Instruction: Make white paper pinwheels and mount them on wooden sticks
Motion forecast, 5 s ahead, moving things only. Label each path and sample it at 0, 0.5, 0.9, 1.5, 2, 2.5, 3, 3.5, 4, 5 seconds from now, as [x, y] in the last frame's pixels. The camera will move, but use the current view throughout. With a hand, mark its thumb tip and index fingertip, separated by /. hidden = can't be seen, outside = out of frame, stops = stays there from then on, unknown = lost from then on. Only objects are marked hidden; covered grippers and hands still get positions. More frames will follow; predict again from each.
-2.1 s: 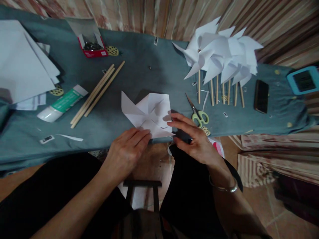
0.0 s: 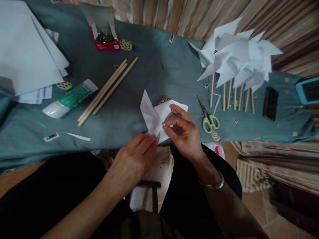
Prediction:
white paper pinwheel: [161, 121] [161, 121] [161, 121] [161, 122] [161, 121] [162, 119] [161, 114] [161, 119] [163, 117] [165, 120]
left hand: [156, 150]/[160, 146] [156, 151]/[159, 145] [156, 150]/[159, 144] [157, 151]/[159, 144] [163, 149]/[167, 138] [161, 144]/[166, 136] [149, 134]/[156, 129] [149, 130]/[163, 122] [164, 145]/[167, 141] [161, 147]/[164, 143]
right hand: [166, 127]/[164, 127] [166, 126]/[165, 125] [165, 127]/[164, 126] [168, 129]/[159, 124] [168, 130]/[158, 122] [181, 119]/[170, 109] [184, 111]/[181, 100] [185, 123]/[184, 114] [197, 124]/[187, 110] [183, 139]/[181, 140]

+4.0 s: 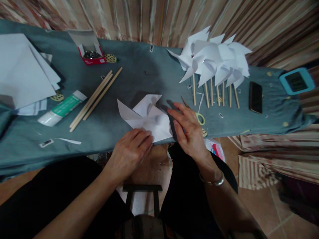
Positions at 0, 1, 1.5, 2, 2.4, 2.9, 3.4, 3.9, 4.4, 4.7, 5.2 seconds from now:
left hand: [150, 143]/[153, 140] [148, 146]/[151, 142] [148, 146]/[150, 142] [145, 147]/[148, 141] [146, 145]/[150, 136] [146, 147]/[149, 140] [146, 146]/[150, 139] [147, 147]/[150, 140] [146, 146]/[150, 140] [130, 135]/[134, 129] [131, 130]/[133, 119]
right hand: [177, 122]/[166, 110] [168, 137]/[164, 138] [162, 129]/[159, 131] [155, 123]/[151, 123] [152, 121]/[149, 122] [151, 121]/[148, 123] [151, 122]/[145, 121] [150, 122]/[147, 122] [152, 126]/[141, 123] [153, 129]/[145, 124] [152, 132]/[145, 123]

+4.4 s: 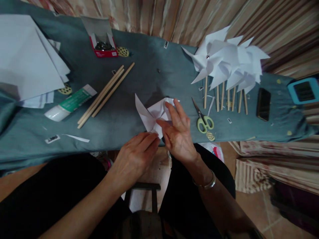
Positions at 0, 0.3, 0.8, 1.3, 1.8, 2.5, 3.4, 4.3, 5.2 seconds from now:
left hand: [156, 148]/[160, 142] [142, 136]/[146, 129] [144, 130]/[146, 118] [159, 129]/[161, 127] [158, 133]/[161, 127] [154, 132]/[160, 127] stops
right hand: [163, 127]/[152, 123] [164, 130]/[155, 124] [162, 133]/[155, 123] [167, 128]/[155, 121] [167, 128]/[156, 122] [168, 129]/[156, 122] [172, 131]/[159, 122] [171, 130]/[160, 120] [165, 128]/[155, 120]

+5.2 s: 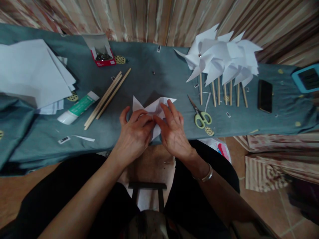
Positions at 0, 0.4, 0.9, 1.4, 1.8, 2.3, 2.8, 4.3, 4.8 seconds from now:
white paper pinwheel: [154, 116] [155, 117] [155, 117] [154, 118] [153, 118] [152, 117] [151, 118] [155, 124] [149, 116]
left hand: [151, 129]/[158, 126] [152, 128]/[158, 128] [152, 128]/[158, 128] [151, 129]/[158, 128] [146, 126]/[153, 119] [126, 122]/[128, 116] [135, 116]/[146, 117] [159, 127]/[154, 120] [152, 119]/[146, 112]
right hand: [162, 126]/[153, 119] [167, 127]/[155, 118] [166, 128]/[156, 118] [163, 129]/[151, 118] [160, 131]/[150, 120] [159, 126]/[152, 122] [156, 123]/[150, 121] [155, 157]/[154, 125] [196, 124]/[189, 98]

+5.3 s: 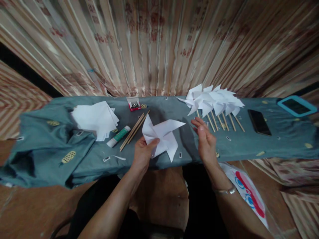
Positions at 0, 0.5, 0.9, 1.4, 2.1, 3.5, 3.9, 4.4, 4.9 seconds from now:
white paper pinwheel: [160, 137] [126, 127] [97, 125] [98, 126] [101, 126] [103, 126] stops
left hand: [162, 138]/[158, 135] [126, 129]/[121, 130] [98, 128]/[92, 128] [99, 129]/[93, 128] [101, 129]/[96, 129] [103, 129]/[98, 129] stops
right hand: [199, 127]/[190, 122] [153, 119]/[150, 120] [136, 104]/[134, 106] [135, 105]/[134, 104] [134, 104]/[133, 102] unknown

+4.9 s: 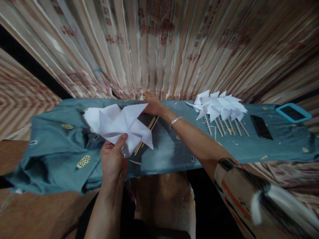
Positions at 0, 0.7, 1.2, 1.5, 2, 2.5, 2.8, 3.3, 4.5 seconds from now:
white paper pinwheel: [127, 131] [148, 133] [164, 133] [177, 125] [167, 129] [180, 130] [183, 131] [183, 132] [182, 133]
small metal thumbtack: hidden [177, 135] [184, 133] [185, 133] [188, 134] [191, 134] [190, 134] [186, 135] [184, 136]
left hand: [130, 134]/[122, 134] [151, 135]/[143, 134] [166, 135]/[159, 132] [179, 128]/[172, 124] [170, 130]/[164, 127] [181, 131]/[174, 127] [183, 132]/[177, 129] [185, 134]/[179, 131] [184, 135]/[178, 132]
right hand: [142, 109]/[142, 106] [178, 142]/[176, 143] [178, 143]/[176, 144] [177, 146]/[176, 146] [188, 137]/[185, 138] [193, 138]/[191, 138] [194, 137]/[191, 137] [189, 138]/[187, 138] [187, 138]/[185, 138]

